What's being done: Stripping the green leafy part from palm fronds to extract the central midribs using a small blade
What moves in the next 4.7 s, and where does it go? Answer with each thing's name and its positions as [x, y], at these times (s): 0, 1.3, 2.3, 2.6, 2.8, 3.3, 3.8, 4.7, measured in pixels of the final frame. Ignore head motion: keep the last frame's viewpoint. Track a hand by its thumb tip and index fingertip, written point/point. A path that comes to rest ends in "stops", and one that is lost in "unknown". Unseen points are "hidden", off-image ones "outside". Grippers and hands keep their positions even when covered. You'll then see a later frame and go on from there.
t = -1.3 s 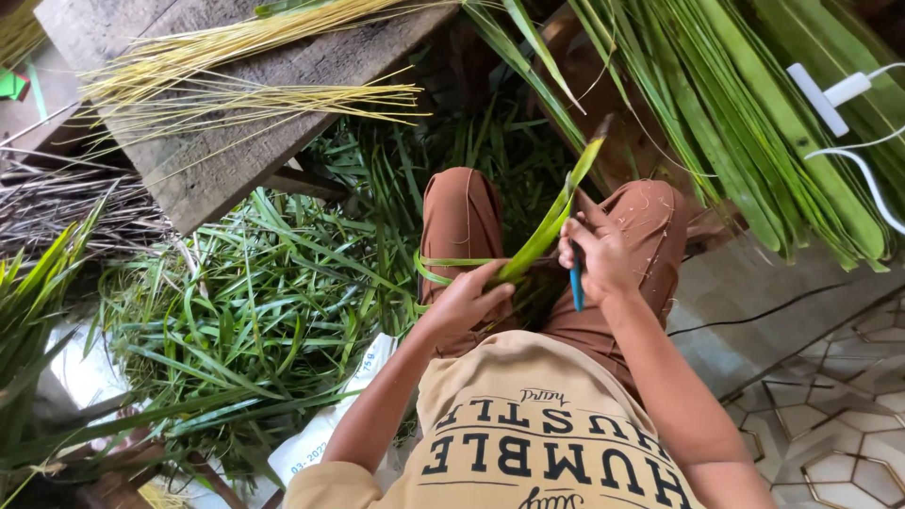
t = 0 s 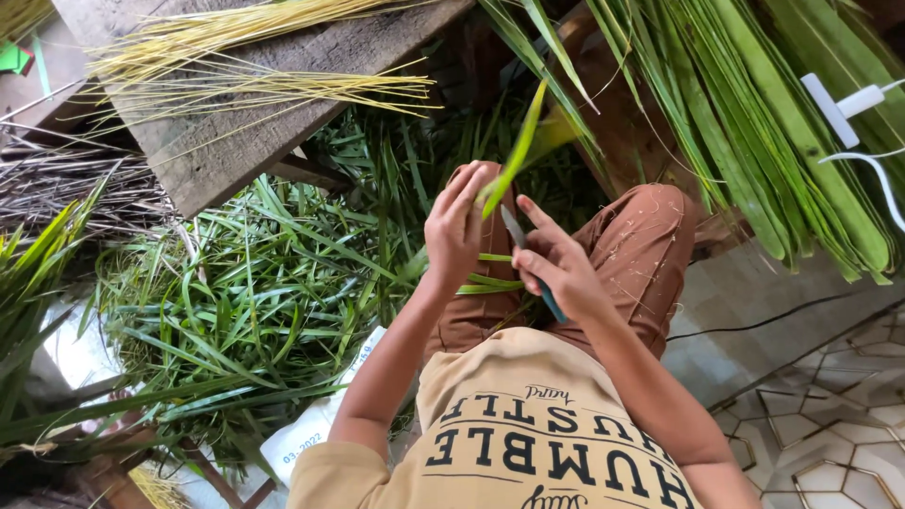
small knife with blue handle: [530, 264] [548, 273] [593, 241] [625, 206] [590, 225] [558, 255] [607, 212] [568, 274]
palm leaflet with thin midrib: [512, 161] [614, 187] [551, 217] [527, 201] [506, 170] [579, 179] [547, 208] [580, 193]
left hand: [480, 195]/[484, 167] [522, 235]/[530, 247] [491, 259]/[497, 259] [430, 239]/[438, 255] [457, 231]/[461, 229] [499, 242]/[499, 264] [464, 262]/[463, 281] [497, 248]/[489, 263]
right hand: [521, 255]/[523, 200] [540, 259]/[536, 239] [600, 212]/[597, 171] [631, 175]/[638, 137] [585, 200]/[593, 157] [552, 233]/[546, 194] [605, 185]/[615, 149] [564, 239]/[559, 201]

